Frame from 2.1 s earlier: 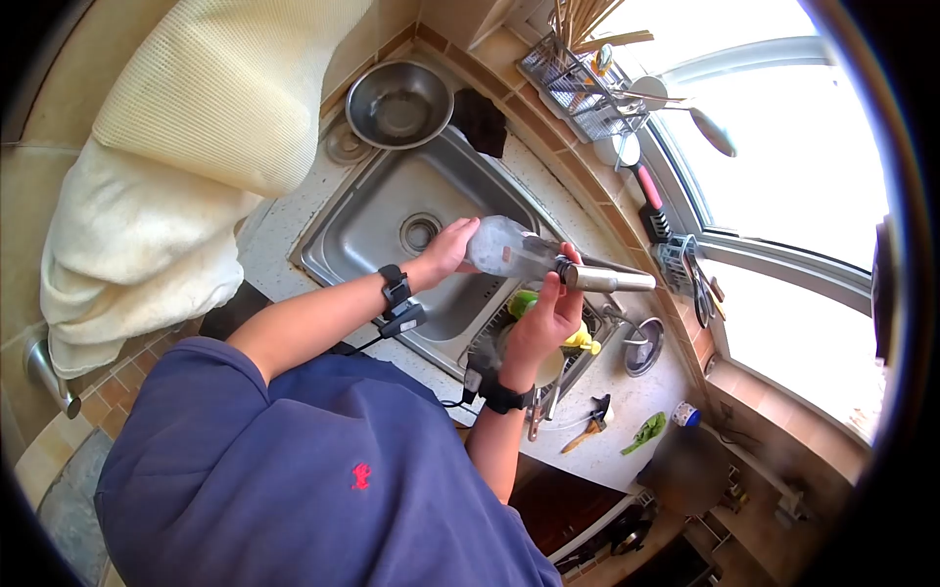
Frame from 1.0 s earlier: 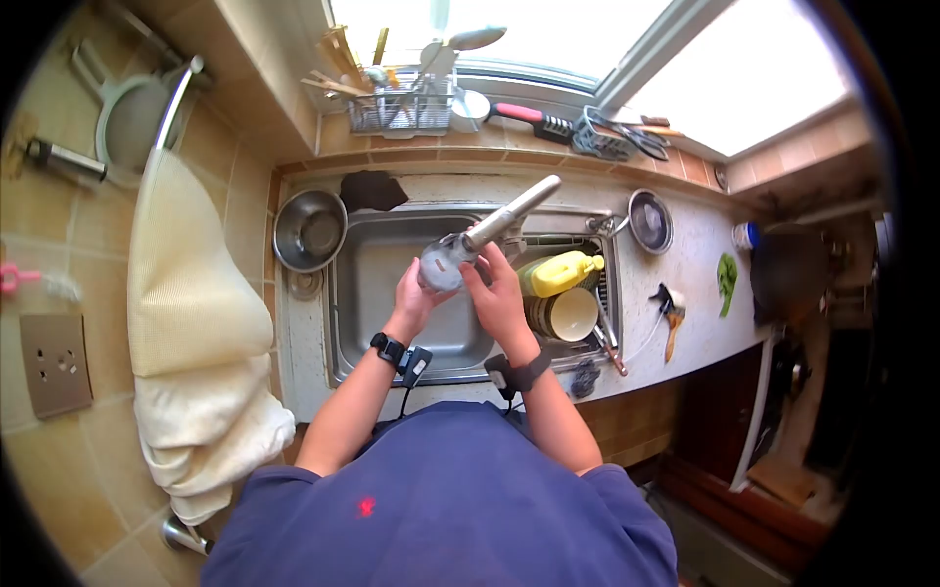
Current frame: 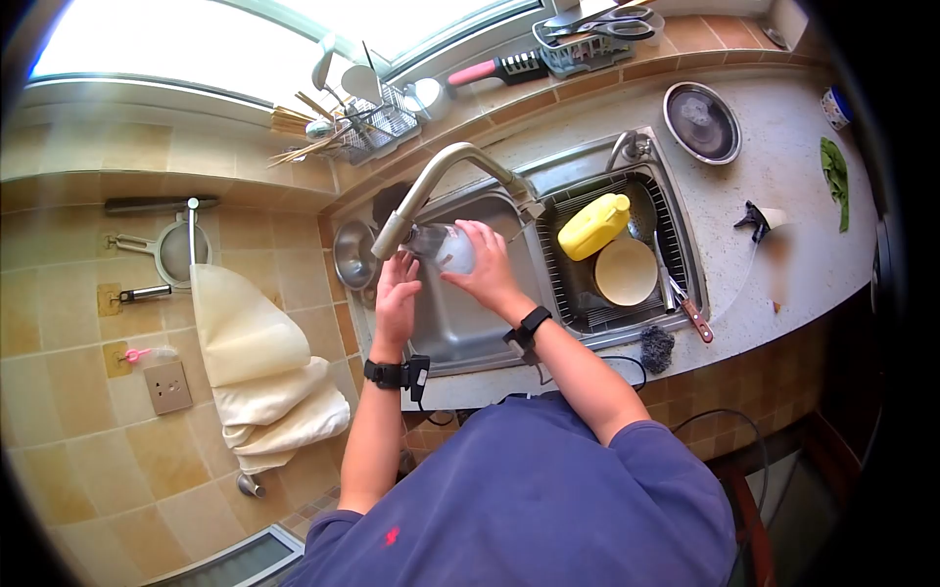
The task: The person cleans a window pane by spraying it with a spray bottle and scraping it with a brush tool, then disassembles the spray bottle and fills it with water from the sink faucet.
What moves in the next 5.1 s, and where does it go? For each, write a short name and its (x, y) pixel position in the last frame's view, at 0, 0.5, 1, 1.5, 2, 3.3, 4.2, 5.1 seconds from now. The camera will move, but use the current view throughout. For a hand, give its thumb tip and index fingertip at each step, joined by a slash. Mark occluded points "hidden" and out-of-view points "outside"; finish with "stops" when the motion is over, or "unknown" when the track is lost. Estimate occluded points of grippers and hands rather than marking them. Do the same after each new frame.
left hand: (406, 276)/(403, 241) (423, 256)/(407, 230) (414, 250)/(404, 223) (409, 247)/(404, 226) (421, 241)/(418, 221) (415, 229)/(425, 226) (459, 276)/(422, 233) (464, 268)/(448, 243)
right hand: (448, 277)/(460, 223) (448, 285)/(458, 232) (445, 283)/(456, 228) (466, 269)/(481, 231) (474, 272)/(472, 236) (454, 281)/(475, 223) (450, 274)/(459, 227) (456, 270)/(462, 226)

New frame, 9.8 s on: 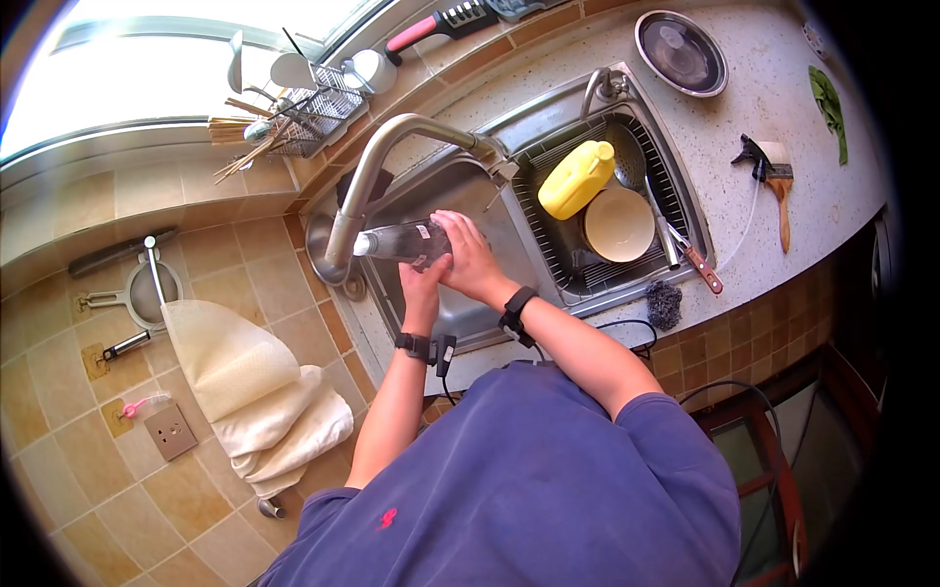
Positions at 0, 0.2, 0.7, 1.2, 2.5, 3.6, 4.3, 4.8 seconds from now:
left hand: (446, 258)/(425, 231) (447, 257)/(428, 232) (447, 256)/(430, 232) (443, 256)/(424, 231) (443, 255)/(423, 228) (404, 236)/(392, 211) (405, 233)/(386, 208) (405, 229)/(399, 217)

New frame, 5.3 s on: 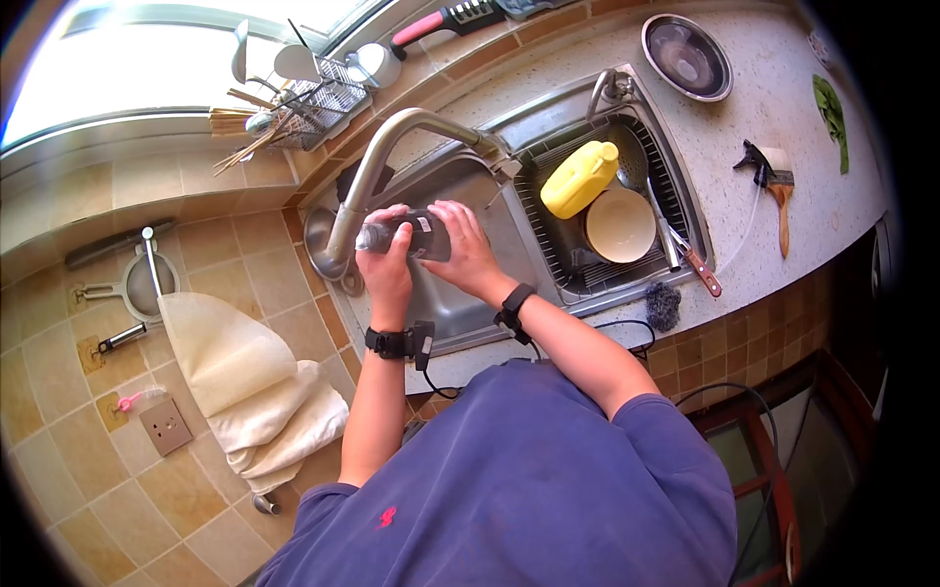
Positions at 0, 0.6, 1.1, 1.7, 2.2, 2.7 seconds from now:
left hand: (407, 227)/(396, 212) (404, 227)/(394, 213) (405, 229)/(393, 213) (412, 229)/(396, 210) (433, 252)/(401, 212) (421, 261)/(394, 234)
right hand: (427, 261)/(432, 207) (426, 261)/(431, 207) (428, 262)/(433, 209) (431, 262)/(435, 209) (428, 262)/(430, 212) (451, 260)/(444, 225)

